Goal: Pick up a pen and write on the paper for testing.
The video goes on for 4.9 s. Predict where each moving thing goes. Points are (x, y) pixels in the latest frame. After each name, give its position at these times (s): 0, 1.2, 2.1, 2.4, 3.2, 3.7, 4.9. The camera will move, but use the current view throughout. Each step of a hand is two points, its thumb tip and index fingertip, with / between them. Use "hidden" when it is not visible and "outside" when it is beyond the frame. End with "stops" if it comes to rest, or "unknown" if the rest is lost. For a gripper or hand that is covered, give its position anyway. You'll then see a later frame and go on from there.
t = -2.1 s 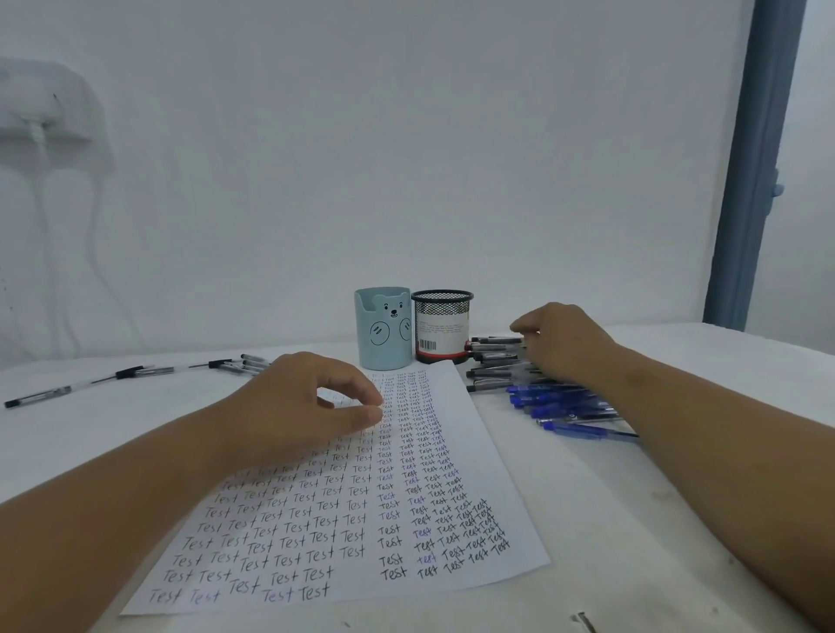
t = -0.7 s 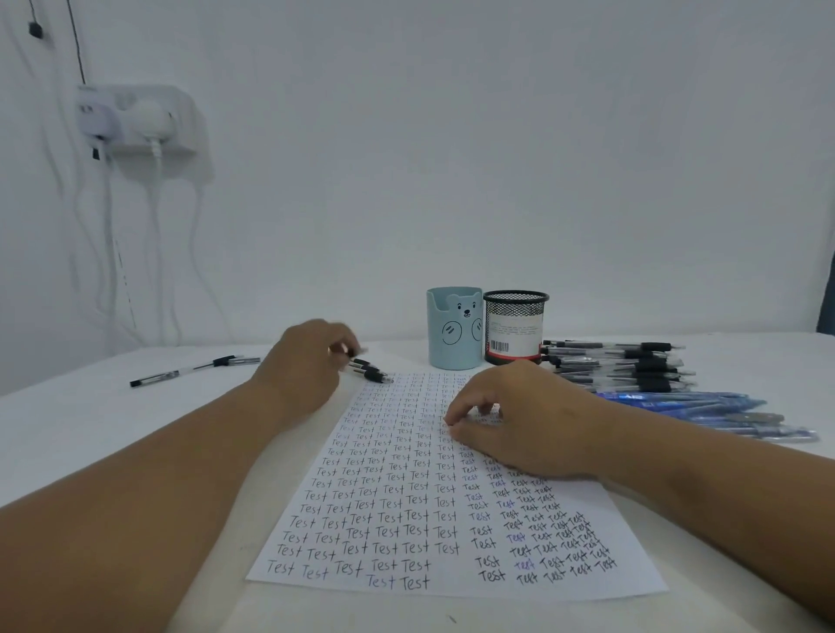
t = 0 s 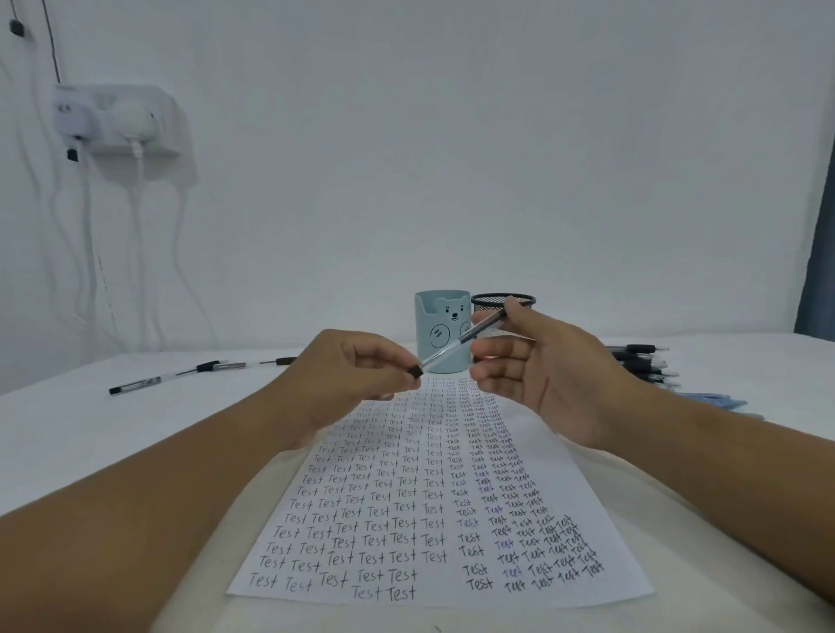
clear retractable pen with black grip: (459, 339) (605, 395) (601, 409) (605, 407) (611, 406) (607, 405) (512, 338)
left hand: (410, 385)/(417, 368) (513, 503)/(518, 437) (512, 503)/(515, 442) (511, 503)/(514, 444) (507, 502)/(514, 442) (504, 498)/(514, 442) (459, 431)/(456, 421)
right hand: (503, 300)/(467, 322) (513, 459)/(564, 462) (529, 477)/(587, 480) (534, 476)/(588, 478) (540, 468)/(587, 469) (544, 471)/(591, 469) (509, 341)/(517, 367)

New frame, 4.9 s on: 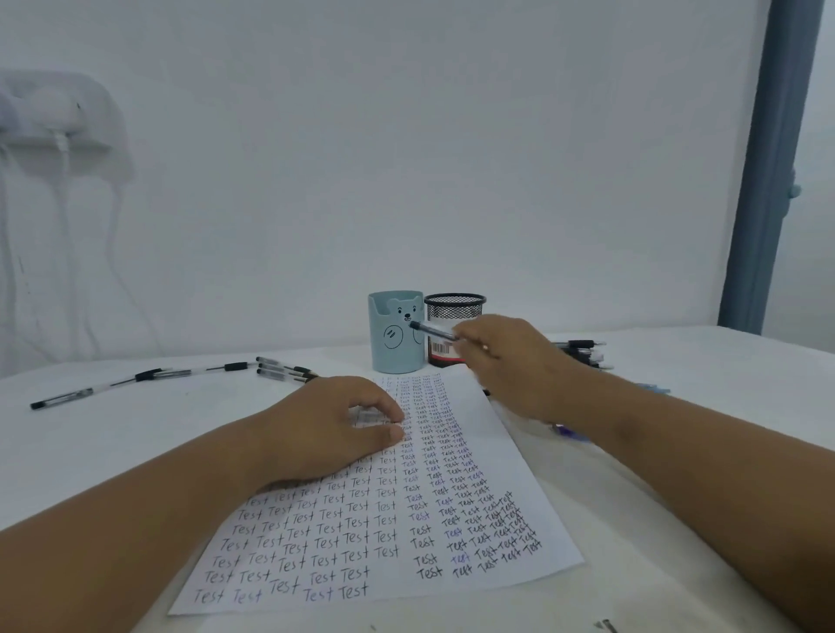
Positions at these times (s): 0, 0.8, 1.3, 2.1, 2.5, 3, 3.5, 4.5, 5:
clear retractable pen with black grip: (459, 338) (532, 345) hidden hidden hidden hidden hidden hidden hidden
clear retractable pen with black grip: (287, 369) (287, 369) (289, 372) (292, 375) (284, 339) (321, 314) (317, 329) (437, 329) (527, 388)
left hand: (407, 431)/(406, 421) (406, 429)/(407, 417) (376, 398)/(378, 390) (286, 376)/(297, 373) (280, 341)/(280, 339) (338, 319)/(344, 320) (274, 274)/(307, 317) (397, 327)/(432, 357) (456, 474)/(461, 420)
right hand: (456, 341)/(464, 366) (552, 349)/(529, 334) (470, 354)/(451, 349) (358, 403)/(355, 410) (361, 406)/(354, 406) (415, 412)/(404, 416) (409, 436)/(405, 431) (458, 376)/(460, 383) (438, 439)/(481, 449)

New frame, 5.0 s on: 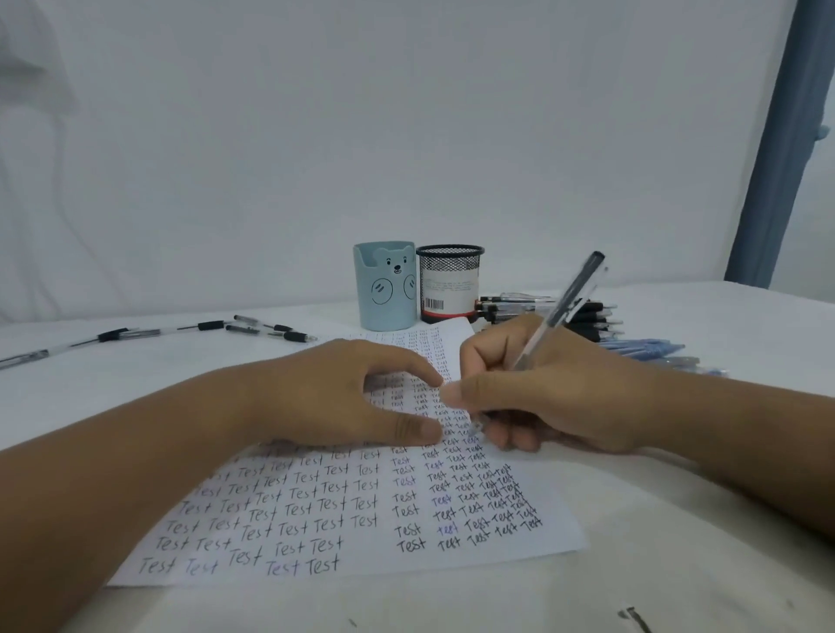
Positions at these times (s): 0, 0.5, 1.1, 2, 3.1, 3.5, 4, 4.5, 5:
clear retractable pen with black grip: (538, 339) (541, 346) (545, 343) (550, 343) (494, 276) (478, 297) (542, 303) hidden hidden
left hand: (452, 438)/(457, 378) (446, 443)/(455, 381) (447, 441)/(456, 382) (446, 441)/(455, 381) (448, 437)/(454, 378) (447, 436)/(454, 378) (451, 425)/(458, 374) (436, 381)/(444, 353) (241, 341)/(278, 318)
right hand: (431, 399)/(480, 410) (469, 420)/(516, 421) (471, 417)/(518, 416) (478, 415)/(524, 410) (484, 277)/(484, 292) (480, 291)/(470, 293) (560, 297)/(542, 296) (504, 310)/(492, 310) (374, 370)/(372, 376)

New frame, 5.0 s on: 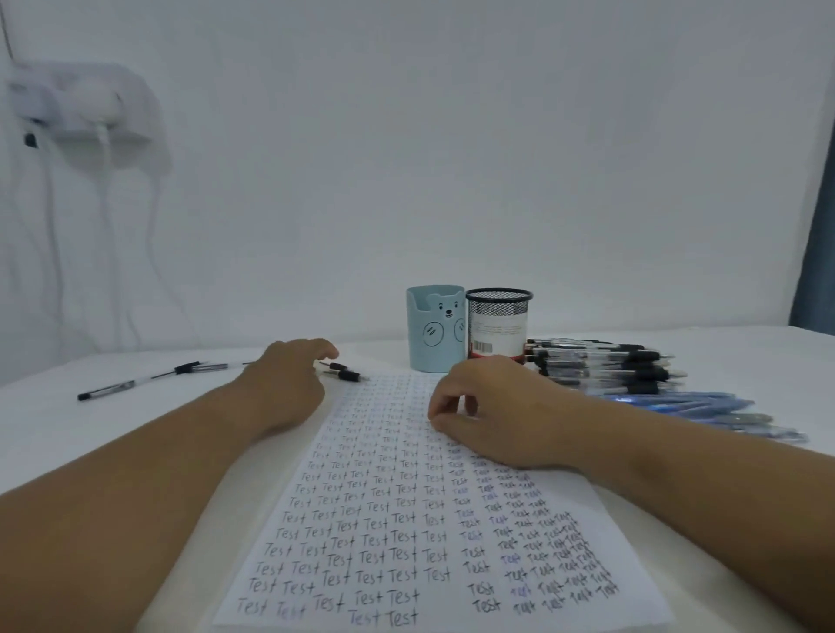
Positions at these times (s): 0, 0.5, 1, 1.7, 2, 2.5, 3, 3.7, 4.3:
clear retractable pen with black grip: (338, 373) (337, 375) (371, 321) (326, 319) (351, 326) (464, 329) (637, 412) (619, 410) (624, 409)
left hand: (303, 379)/(336, 357) (326, 370)/(339, 375) (373, 349)/(386, 325) (283, 250)/(311, 315) (308, 275)/(323, 310) (382, 279)/(458, 321) (486, 467)/(490, 425) stops
right hand: (433, 415)/(430, 421) (435, 419)/(427, 418) (457, 414)/(442, 406) (460, 416)/(445, 408) (454, 396)/(444, 379) (494, 377)/(517, 392) (521, 455)/(556, 472) (534, 476)/(588, 481) (539, 478)/(590, 478)

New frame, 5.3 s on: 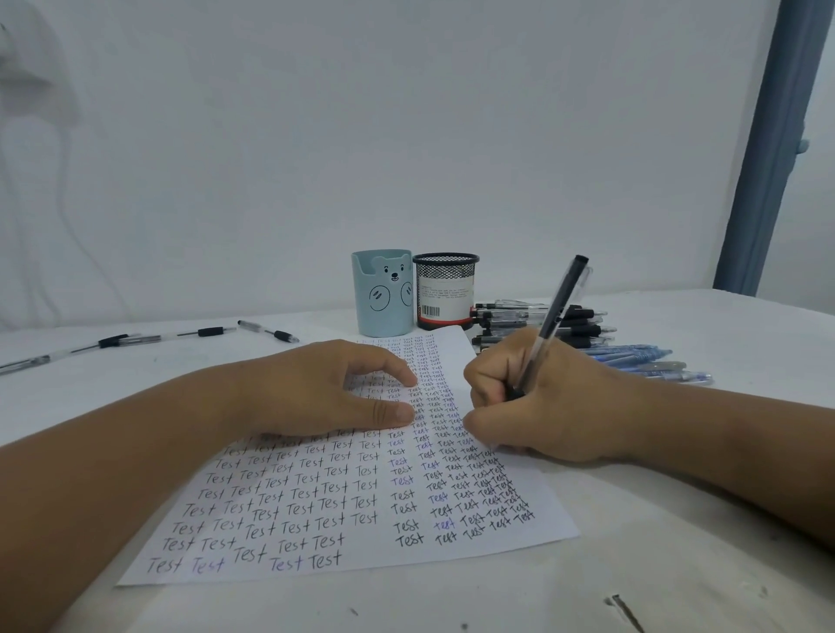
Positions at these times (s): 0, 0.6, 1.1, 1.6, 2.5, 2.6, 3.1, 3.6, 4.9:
clear retractable pen with black grip: (540, 346) (544, 290) (489, 302) (485, 318) (556, 291) (544, 302) (533, 306) hidden hidden
clear retractable pen with black grip: (267, 332) (267, 332) (267, 332) (267, 332) (267, 332) (267, 332) (267, 332) hidden (261, 275)
left hand: (416, 420)/(426, 384) (418, 416)/(428, 382) (419, 417)/(429, 383) (421, 415)/(430, 381) (420, 412)/(428, 383) (418, 412)/(427, 383) (420, 411)/(430, 378) (351, 325)/(363, 324) (272, 284)/(275, 272)
right hand: (473, 422)/(518, 416) (479, 282)/(496, 312) (486, 298)/(494, 334) (490, 312)/(470, 324) (561, 287)/(539, 287) (564, 294)/(546, 297) (557, 292)/(536, 300) (402, 348)/(395, 346) (376, 384)/(373, 380)

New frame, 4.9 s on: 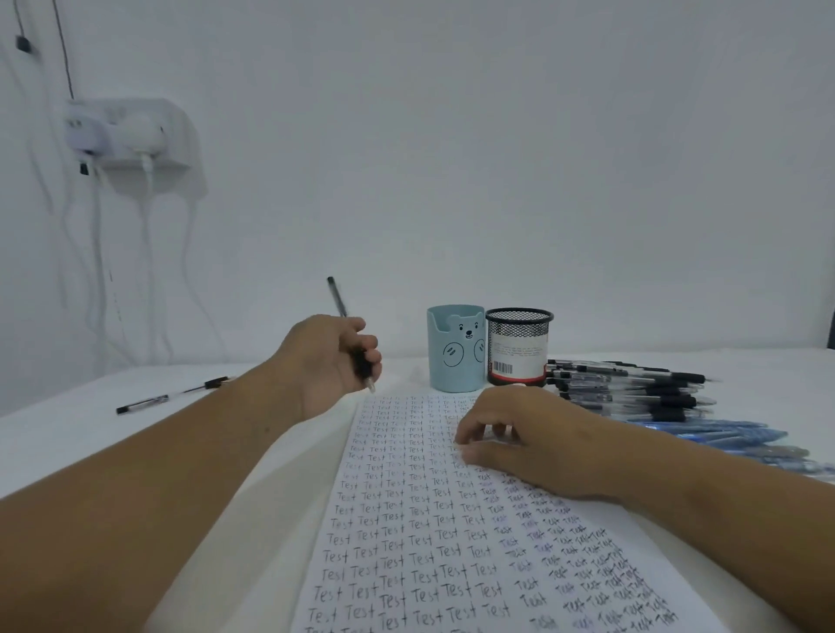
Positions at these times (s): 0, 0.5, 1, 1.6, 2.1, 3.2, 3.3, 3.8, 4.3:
clear retractable pen with black grip: (351, 334) (364, 350) (437, 353) (620, 422) (632, 432) stops
left hand: (359, 342)/(363, 332) (344, 284)/(348, 343) (386, 302)/(426, 358) (527, 497)/(519, 445) stops
right hand: (458, 449)/(453, 443) (452, 446)/(450, 439) (460, 401)/(460, 383) (530, 433)/(551, 468) (547, 485)/(597, 496) (552, 488)/(603, 500) (553, 487)/(605, 497) (557, 482)/(605, 488) (558, 484)/(607, 489)

